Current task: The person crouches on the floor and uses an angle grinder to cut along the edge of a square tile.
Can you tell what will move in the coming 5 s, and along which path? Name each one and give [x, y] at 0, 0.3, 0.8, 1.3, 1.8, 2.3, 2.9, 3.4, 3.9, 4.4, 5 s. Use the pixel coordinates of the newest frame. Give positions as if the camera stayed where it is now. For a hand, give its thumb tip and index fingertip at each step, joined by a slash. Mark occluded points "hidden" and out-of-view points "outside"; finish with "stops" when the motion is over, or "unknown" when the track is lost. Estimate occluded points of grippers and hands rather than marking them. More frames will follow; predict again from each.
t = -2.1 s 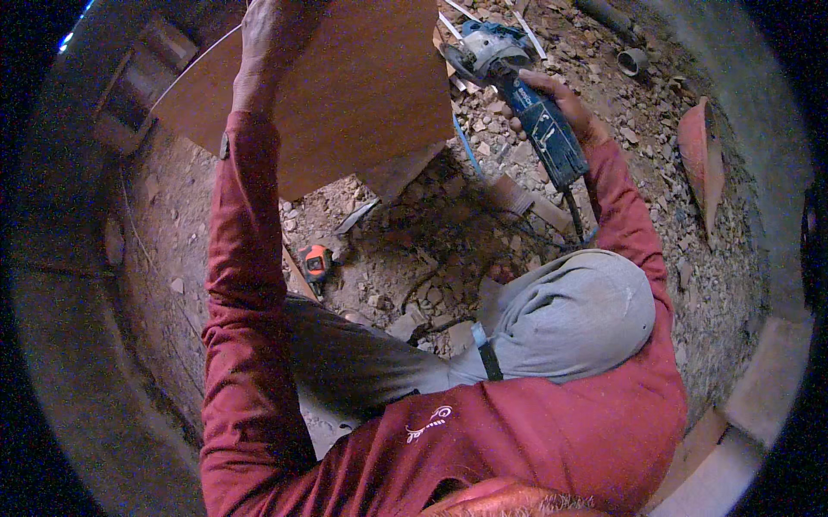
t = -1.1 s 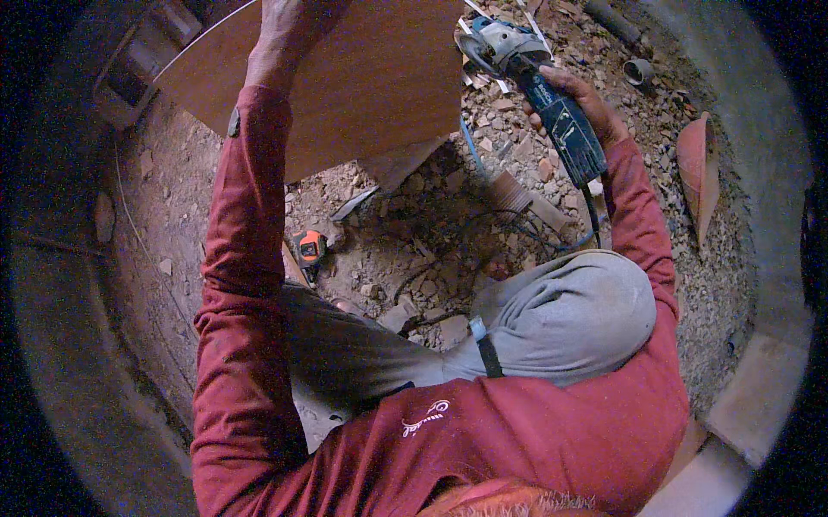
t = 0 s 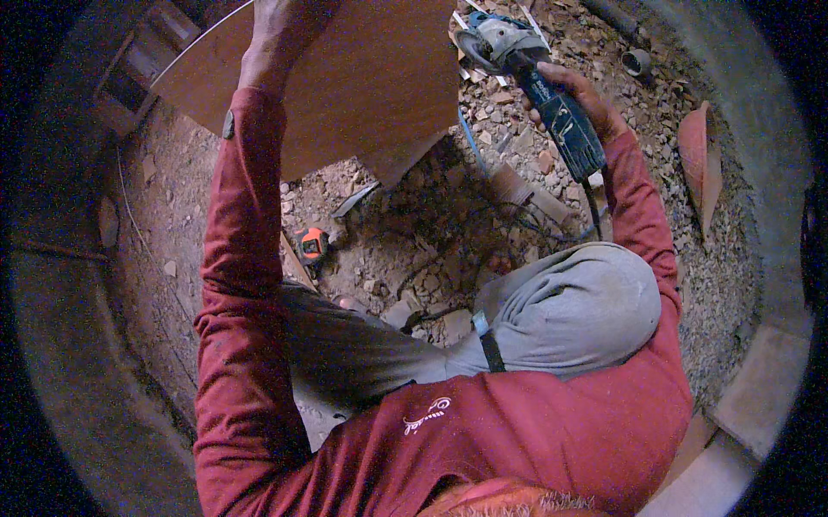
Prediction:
blue angle grinder: [542, 92] [543, 91] [540, 97] [546, 97] [551, 96] [547, 99] [528, 97] [525, 100] [529, 102] stops
right hand: [542, 67]/[524, 82] [542, 64]/[524, 82] [535, 66]/[519, 83] [534, 59]/[517, 78] [542, 64]/[520, 85] [538, 66]/[517, 84] [539, 52]/[496, 70] [532, 61]/[496, 80] stops

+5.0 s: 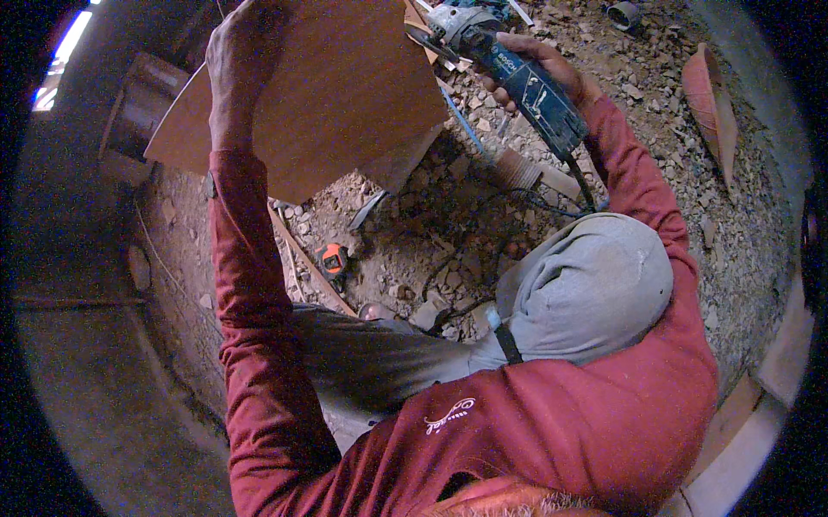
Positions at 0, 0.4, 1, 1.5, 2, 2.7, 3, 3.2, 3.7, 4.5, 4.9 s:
blue angle grinder: [512, 76] [521, 83] [522, 73] [522, 76] [533, 66] [535, 86] [542, 112] [552, 100] [578, 118] [594, 118] [581, 116]
right hand: [504, 34]/[478, 66] [511, 42]/[486, 74] [509, 37]/[493, 62] [507, 37]/[492, 61] [512, 30]/[504, 57] [537, 55]/[512, 74] [536, 82]/[523, 100] [553, 73]/[535, 87] [585, 83]/[562, 96] [595, 101]/[572, 105] [593, 103]/[566, 111]

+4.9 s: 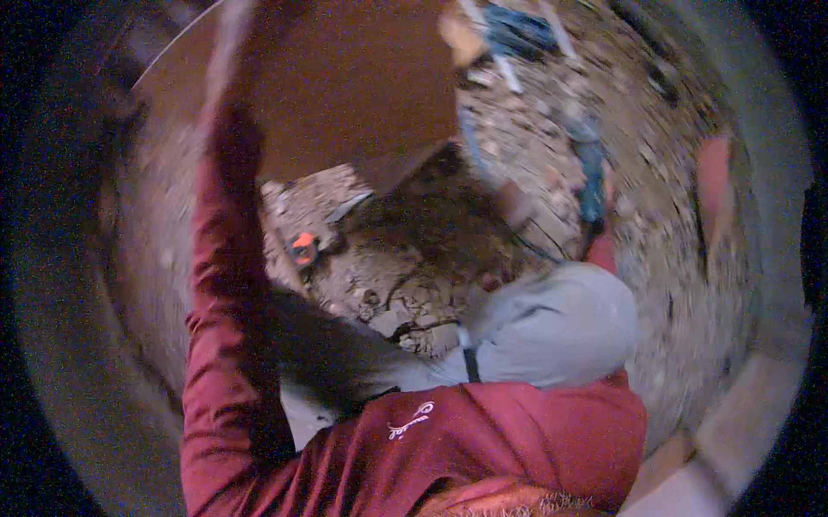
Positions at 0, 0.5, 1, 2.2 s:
brown wood-grain tile: [323, 78] [330, 60] [333, 60] [319, 70]
blue angle grinder: [589, 165] [605, 171] [598, 183] [452, 204]
right hand: [605, 158]/[575, 156] [605, 186]/[583, 193] [605, 206]/[584, 214] [248, 125]/[204, 111]

